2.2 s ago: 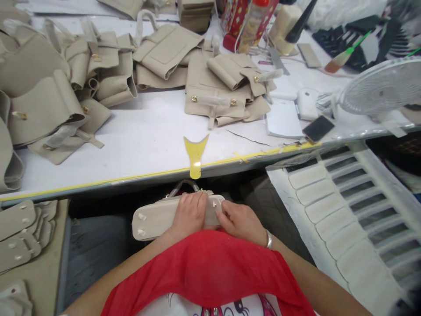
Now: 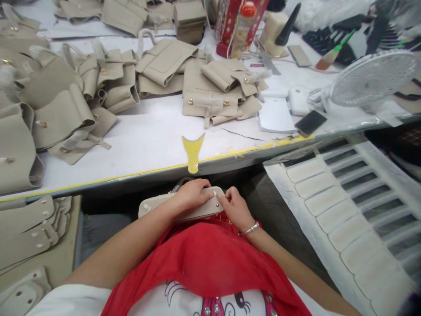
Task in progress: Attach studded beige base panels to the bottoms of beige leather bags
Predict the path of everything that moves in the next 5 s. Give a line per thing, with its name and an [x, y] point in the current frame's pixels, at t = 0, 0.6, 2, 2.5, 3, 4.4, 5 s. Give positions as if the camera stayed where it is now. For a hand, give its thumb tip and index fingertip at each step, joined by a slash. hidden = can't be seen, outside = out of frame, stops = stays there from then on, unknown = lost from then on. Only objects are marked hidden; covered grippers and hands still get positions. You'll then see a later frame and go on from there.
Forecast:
beige leather bag with studded base panel: [181, 205] [182, 209] hidden hidden [84, 226] hidden outside
left hand: [212, 193]/[211, 190] [205, 213]/[208, 192] unknown
right hand: [219, 194]/[226, 199] [220, 203]/[225, 201] unknown

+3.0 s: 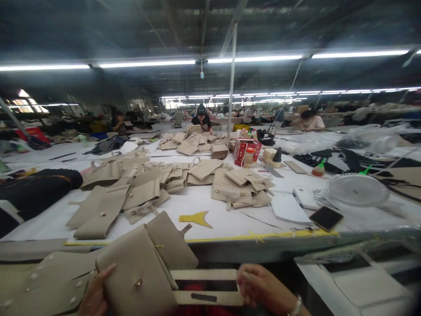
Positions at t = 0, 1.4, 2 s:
beige leather bag with studded base panel: [141, 268] [141, 307] outside
left hand: [118, 264]/[120, 257] [129, 260]/[140, 240] [184, 278]/[180, 258]

